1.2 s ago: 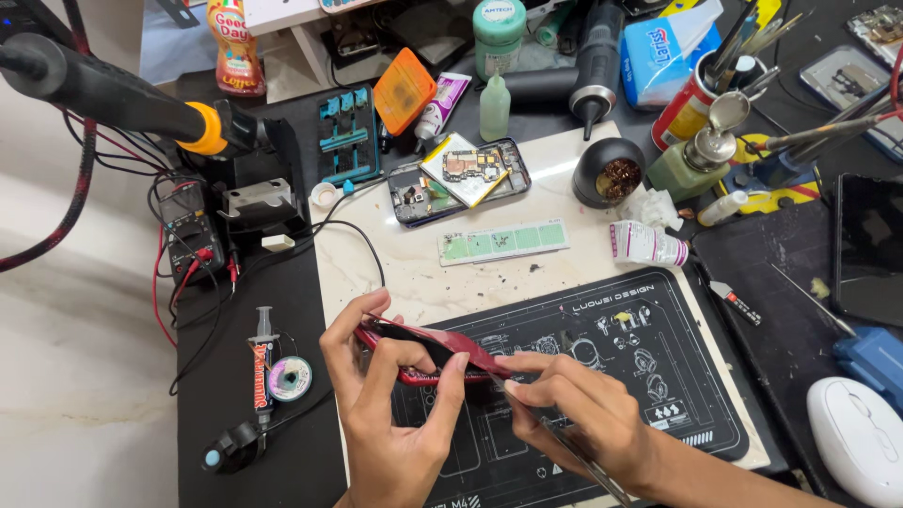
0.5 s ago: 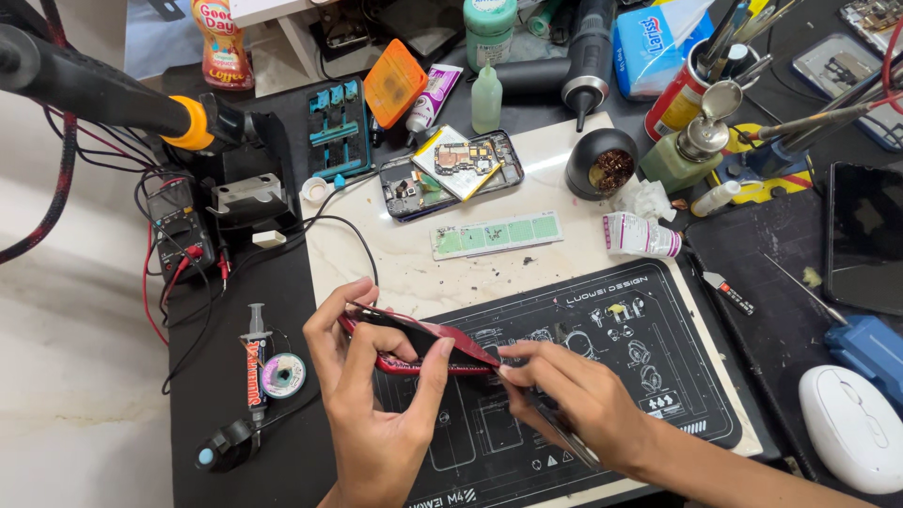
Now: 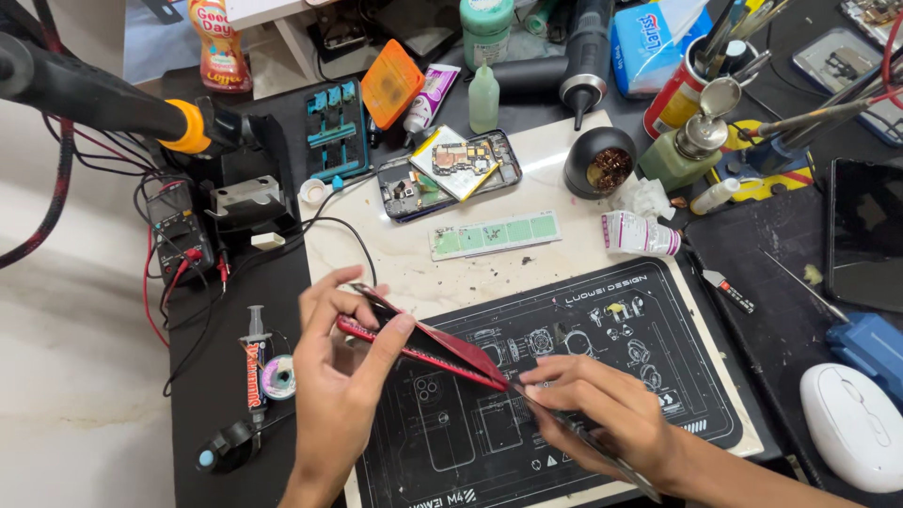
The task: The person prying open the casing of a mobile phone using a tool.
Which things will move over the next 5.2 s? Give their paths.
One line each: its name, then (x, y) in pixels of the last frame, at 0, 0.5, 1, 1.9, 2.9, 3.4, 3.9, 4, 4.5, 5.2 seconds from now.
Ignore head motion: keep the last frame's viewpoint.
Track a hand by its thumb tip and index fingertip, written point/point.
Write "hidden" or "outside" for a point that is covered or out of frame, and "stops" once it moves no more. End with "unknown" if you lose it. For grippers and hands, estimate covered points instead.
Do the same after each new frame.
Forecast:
red mobile phone: (423, 346) (439, 349) (433, 354) (425, 341) (439, 330) (447, 332) (478, 355) (478, 361) (471, 371) (478, 377)
thin flat black pry tool: (581, 437) (595, 468) (581, 456) (578, 408) (585, 369) (602, 371) (850, 148) (818, 128) (777, 97) (675, 460)
left hand: (405, 322)/(375, 329) (413, 321)/(393, 318) (402, 327)/(385, 324) (488, 404)/(498, 362) (471, 394)/(499, 344) (494, 387)/(507, 342) (535, 392)/(512, 365) (537, 389)/(517, 377) (540, 404)/(511, 396) (546, 404)/(502, 411)
right hand: (535, 407)/(540, 392) (546, 438)/(549, 420) (531, 424)/(534, 399) (524, 386)/(528, 369) (527, 368)/(530, 361) (534, 374)/(543, 370) (764, 151)/(768, 146) (743, 139)/(745, 134) (719, 122)/(732, 113) (603, 435)/(606, 415)

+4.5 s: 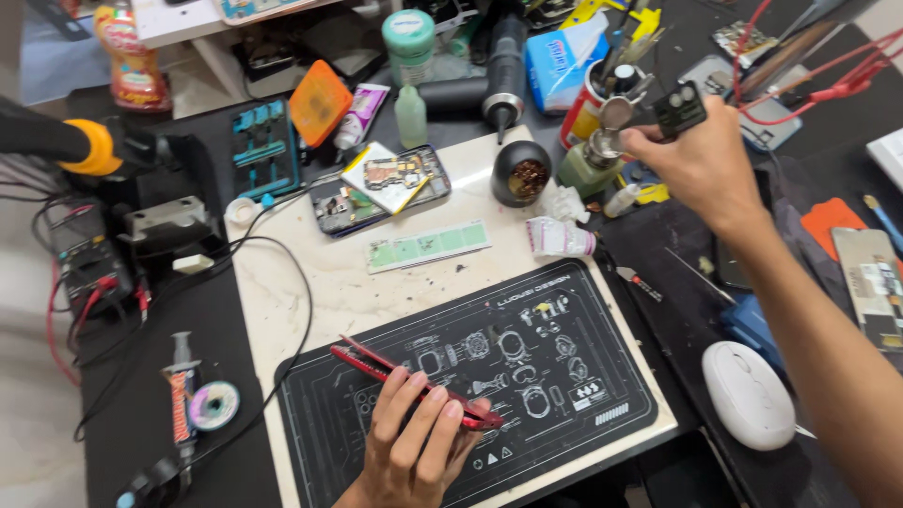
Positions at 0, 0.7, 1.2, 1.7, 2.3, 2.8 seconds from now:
thin flat black pry tool: (673, 116) (604, 450) (585, 463) (559, 470) stops
left hand: (486, 411)/(455, 406) (492, 411)/(447, 422) (493, 410)/(448, 422) (493, 412)/(448, 424) stops
right hand: (628, 137)/(638, 129) (541, 435)/(541, 415) (538, 453)/(521, 426) (514, 454)/(515, 435) stops

